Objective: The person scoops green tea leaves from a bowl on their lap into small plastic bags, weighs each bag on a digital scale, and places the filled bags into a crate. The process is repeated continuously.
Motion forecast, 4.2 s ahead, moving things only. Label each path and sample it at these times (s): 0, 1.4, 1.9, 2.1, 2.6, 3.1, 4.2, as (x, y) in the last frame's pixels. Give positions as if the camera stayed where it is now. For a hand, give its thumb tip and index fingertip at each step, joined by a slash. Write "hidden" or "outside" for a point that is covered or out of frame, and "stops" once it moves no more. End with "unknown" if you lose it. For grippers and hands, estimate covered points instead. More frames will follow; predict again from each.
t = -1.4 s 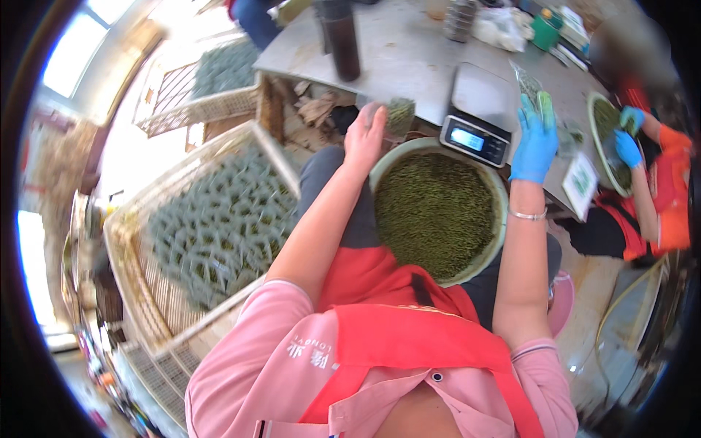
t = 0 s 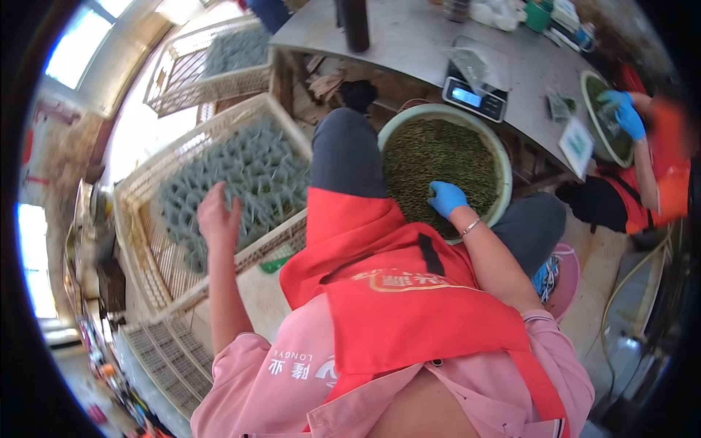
left hand: (237, 200)/(224, 185) (440, 170)/(440, 152) (441, 164)/(440, 171) (436, 152)/(438, 160) (434, 154)/(438, 167) (437, 164)/(439, 177) (438, 168)/(433, 180)
right hand: (430, 200)/(436, 194) (468, 147)/(466, 137) (470, 149)/(462, 147) (483, 146)/(475, 140) (506, 123)/(509, 115) (483, 103)/(498, 90) (447, 173)/(445, 165)

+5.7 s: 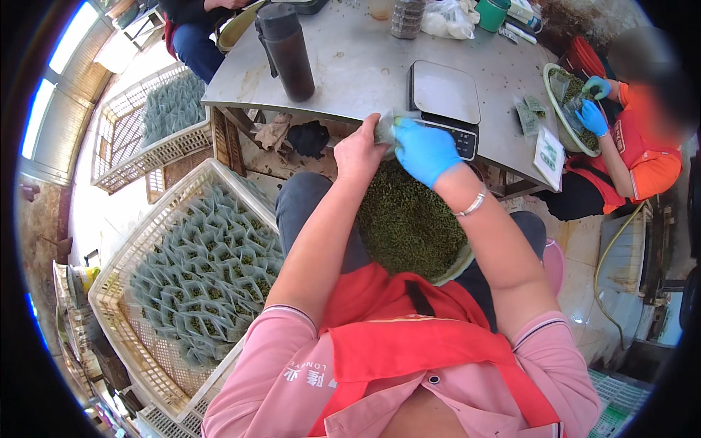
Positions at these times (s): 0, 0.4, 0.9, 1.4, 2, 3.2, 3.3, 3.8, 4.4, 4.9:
small plastic bag of tea leaves: (389, 129) (390, 127) (393, 131) (377, 126) (331, 134) hidden hidden hidden hidden hidden
small plastic bag of tea leaves: (528, 116) (528, 116) (528, 116) (526, 113) (433, 95) (440, 100) stops
left hand: (386, 145)/(372, 117) (383, 149)/(372, 119) (373, 148)/(379, 120) (378, 137)/(354, 120) (311, 138)/(315, 132) (160, 310)/(162, 307) (171, 327)/(190, 309) unknown
right hand: (400, 142)/(400, 134) (397, 154)/(388, 143) (383, 157)/(382, 147) (542, 104)/(537, 101) (454, 115)/(450, 98) (407, 244)/(408, 225) (403, 247)/(404, 232) (436, 221)/(432, 216) (452, 148)/(451, 139) (429, 202)/(428, 196)

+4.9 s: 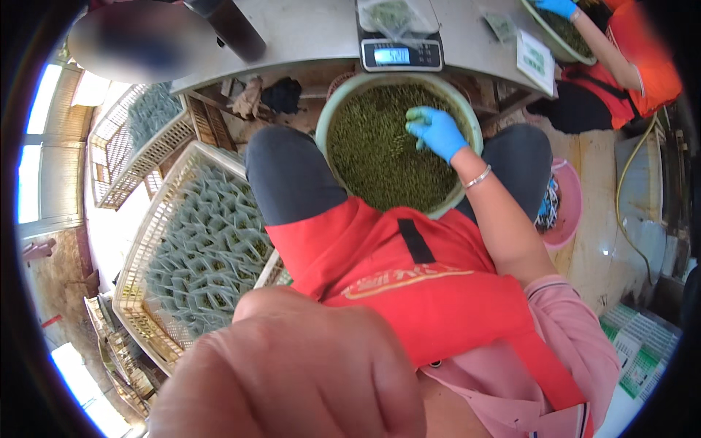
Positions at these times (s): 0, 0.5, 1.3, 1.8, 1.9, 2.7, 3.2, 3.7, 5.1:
small plastic bag of tea leaves: (390, 19) (390, 19) (390, 19) (390, 19) (390, 19) (389, 13) (342, 61) (328, 66) (178, 358)
right hand: (409, 126)/(408, 120) (410, 148)/(408, 143) (412, 153)/(410, 155) (432, 60)/(422, 55) (433, 72)/(423, 67) (397, 39)/(391, 29) (351, 77)/(345, 72) (368, 66)/(352, 55) (399, 117)/(387, 110)

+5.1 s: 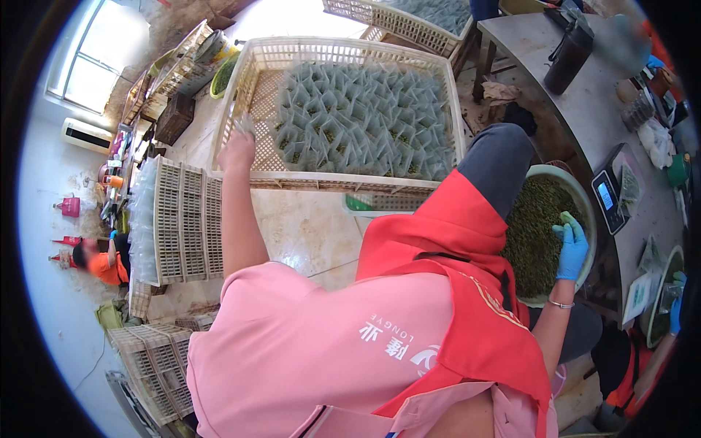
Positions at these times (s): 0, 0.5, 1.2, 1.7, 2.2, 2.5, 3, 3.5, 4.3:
left hand: (252, 132)/(244, 133) (297, 149)/(283, 148) (538, 247)/(549, 234) (539, 237)/(545, 229) (541, 234)/(545, 230) (542, 234)/(547, 230) (545, 231)/(551, 226) (547, 236)/(551, 231) (544, 240)/(551, 231)
right hand: (568, 227)/(568, 215) (526, 253)/(536, 247) (579, 241)/(586, 235) (606, 219)/(612, 211) (606, 211)/(622, 203) (596, 226)/(599, 223) (605, 215)/(613, 211) (558, 239)/(559, 236) (605, 219)/(612, 216)

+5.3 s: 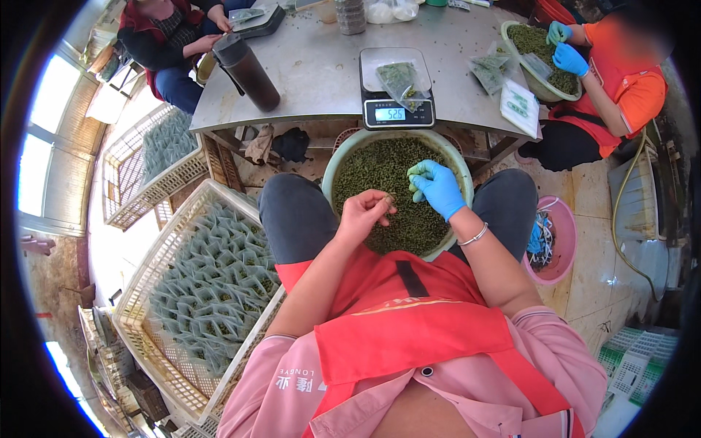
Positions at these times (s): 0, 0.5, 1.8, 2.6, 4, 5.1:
small plastic bag of tea leaves: (399, 82) (399, 82) (340, 117) (328, 115) hidden hidden
small plastic bag of tea leaves: (489, 72) (489, 72) (489, 72) (489, 72) (393, 72) (395, 81)
left hand: (388, 200)/(392, 199) (393, 214)/(394, 203) (339, 137)/(327, 111) (333, 120)/(313, 114) (208, 360)/(201, 362) (388, 211)/(384, 200)
right hand: (412, 177)/(410, 173) (426, 159)/(418, 151) (348, 134)/(340, 125) (497, 58)/(494, 57) (402, 221)/(403, 207) (407, 117)/(408, 108)

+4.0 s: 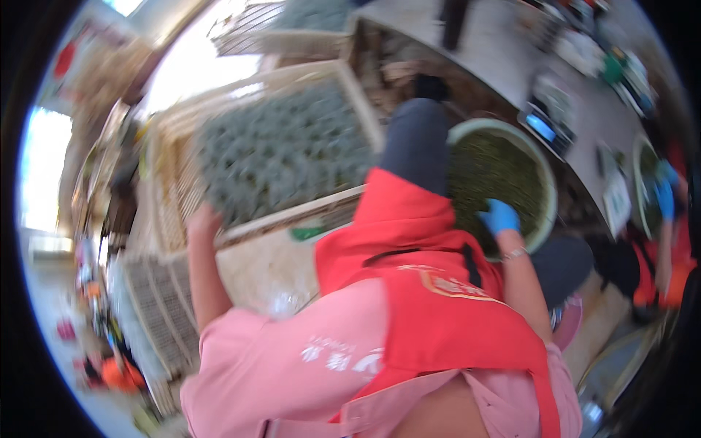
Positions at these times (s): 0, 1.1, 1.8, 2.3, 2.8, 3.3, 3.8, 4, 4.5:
left hand: (220, 213)/(211, 210) (488, 197)/(488, 187) (495, 197)/(494, 195) (497, 210)/(502, 203) (489, 173)/(488, 169) (496, 184)/(498, 173) (484, 187)/(480, 180) (491, 193)/(489, 187) (494, 195)/(493, 190)
right hand: (480, 217)/(487, 207) (545, 140)/(550, 135) (511, 177)/(514, 175) (550, 149)/(553, 140) (510, 189)/(510, 180) (505, 185)/(505, 182) (498, 213)/(496, 211) (542, 168)/(539, 162) (523, 183)/(522, 173)

